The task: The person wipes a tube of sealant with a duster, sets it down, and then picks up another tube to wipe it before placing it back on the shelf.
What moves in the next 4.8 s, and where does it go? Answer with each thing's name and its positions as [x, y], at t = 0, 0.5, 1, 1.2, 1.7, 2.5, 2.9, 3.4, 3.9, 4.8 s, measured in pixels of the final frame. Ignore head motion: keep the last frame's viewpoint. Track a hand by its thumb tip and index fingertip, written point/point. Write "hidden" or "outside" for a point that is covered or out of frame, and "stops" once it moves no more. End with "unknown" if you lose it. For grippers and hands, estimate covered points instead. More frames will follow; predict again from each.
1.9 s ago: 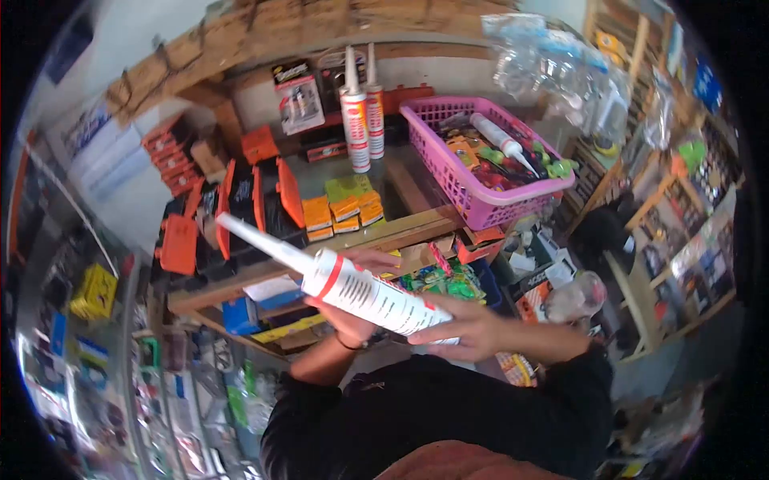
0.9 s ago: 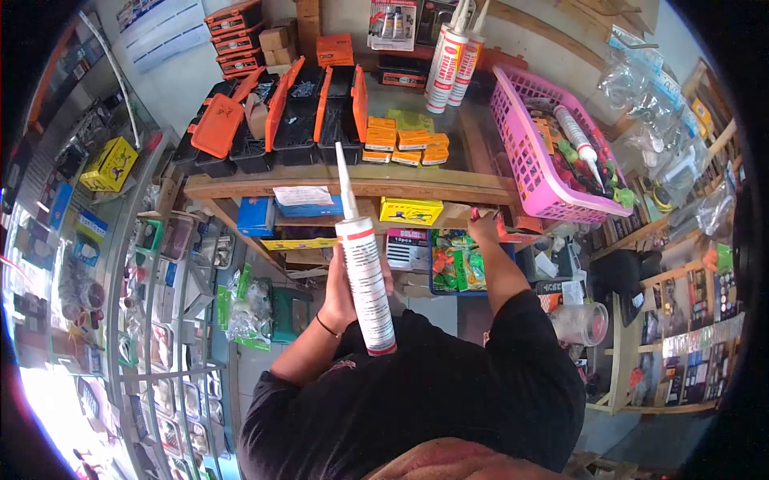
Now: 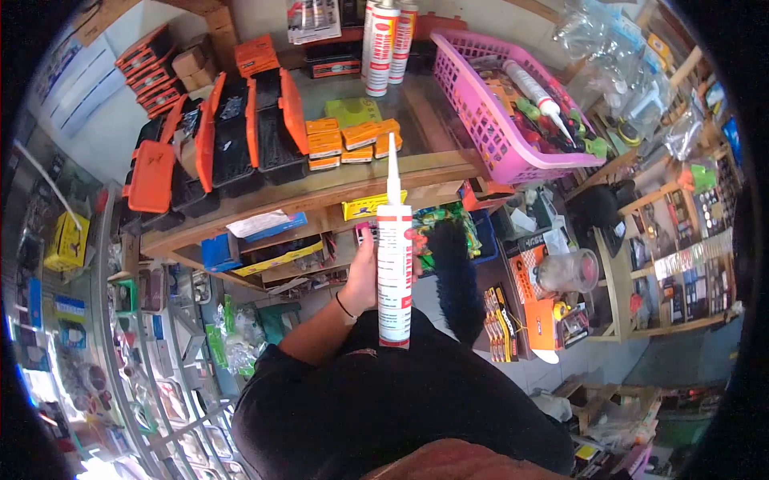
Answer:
white silicone sealant tube: [394, 264] [396, 262] [419, 181] [434, 109] [429, 144] [438, 145] [443, 126] [441, 141] stops
black feather duster with pink handle: [457, 278] [486, 223] [450, 213] [450, 201] [455, 184] [465, 174] [419, 183] [455, 180] [465, 175] [458, 172]
left hand: [365, 229]/[413, 237] [367, 228]/[412, 234] [402, 148]/[433, 144] [416, 125]/[444, 128] [416, 109]/[440, 111] [420, 102]/[453, 108] [425, 108]/[448, 114] [437, 102]/[464, 110] [419, 102]/[448, 110] [431, 103]/[450, 111]
right hand: [465, 335]/[467, 339] [470, 316]/[472, 320] [466, 308]/[469, 310] [467, 289]/[469, 293] [462, 276]/[464, 283] [458, 272]/[460, 280] stops

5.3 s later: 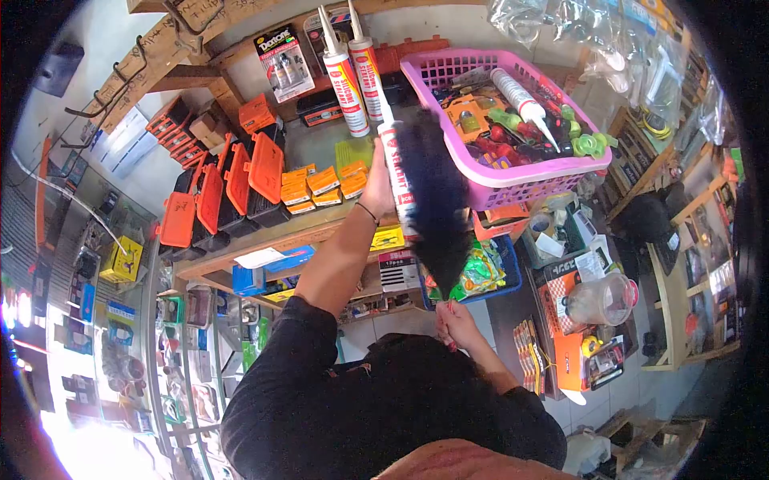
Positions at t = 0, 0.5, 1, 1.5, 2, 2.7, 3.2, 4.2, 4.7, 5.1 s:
white silicone sealant tube: [399, 178] [405, 163] [395, 132] [396, 175] [394, 178] [402, 164] [382, 116] [396, 176] [371, 109] [373, 113]
black feather duster with pink handle: [436, 204] [396, 218] [407, 219] [432, 207] [432, 207] [395, 220] [418, 215] [447, 201] [410, 210] [423, 208]

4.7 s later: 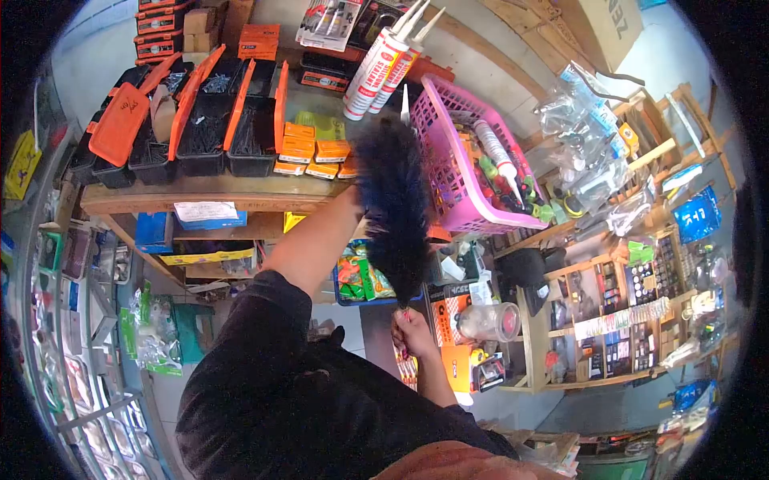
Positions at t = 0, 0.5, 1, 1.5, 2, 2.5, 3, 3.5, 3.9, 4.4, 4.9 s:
white silicone sealant tube: [405, 108] [405, 112] [399, 178] [402, 121] [410, 155] [403, 113] [399, 178] [403, 181] [408, 172] [398, 182] [400, 179]
black feather duster with pink handle: [393, 210] [410, 213] [430, 218] [414, 212] [387, 217] [410, 216] [421, 215] [435, 215] [384, 220] [424, 221] [432, 212]

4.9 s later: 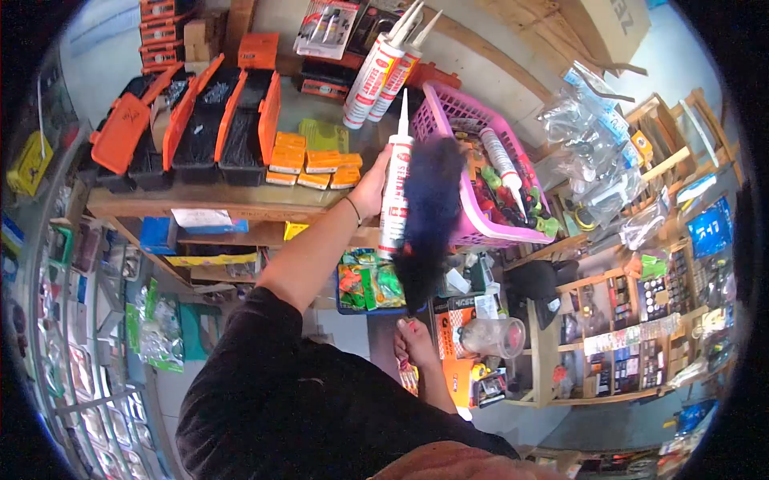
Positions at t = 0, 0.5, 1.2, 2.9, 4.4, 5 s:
white silicone sealant tube: [394, 190] [393, 172] [390, 185] [390, 183] [412, 139] [400, 181]
black feather duster with pink handle: [429, 224] [374, 220] [405, 226] [408, 228] [381, 229] [368, 228]
right hand: [395, 326]/[401, 340] [393, 321]/[399, 339] [392, 322]/[396, 334] [382, 322]/[379, 336] [377, 324]/[373, 334] [381, 326]/[380, 337]

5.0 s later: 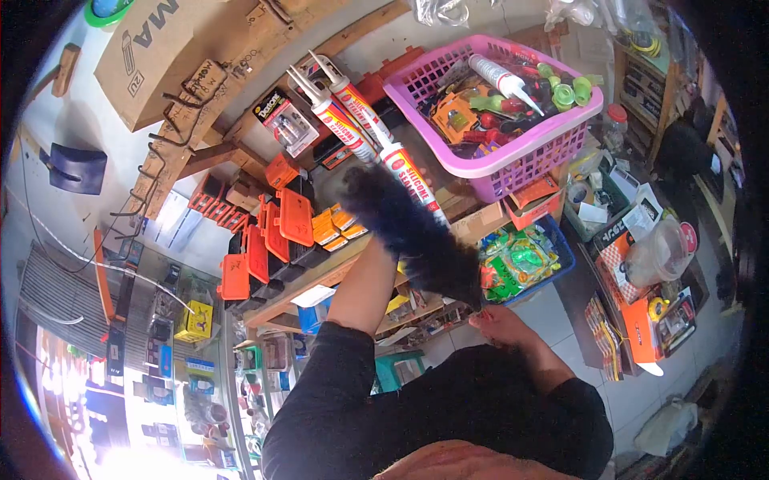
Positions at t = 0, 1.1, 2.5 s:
white silicone sealant tube: [412, 182] [404, 182] [400, 171]
black feather duster with pink handle: [415, 238] [415, 238] [420, 223]

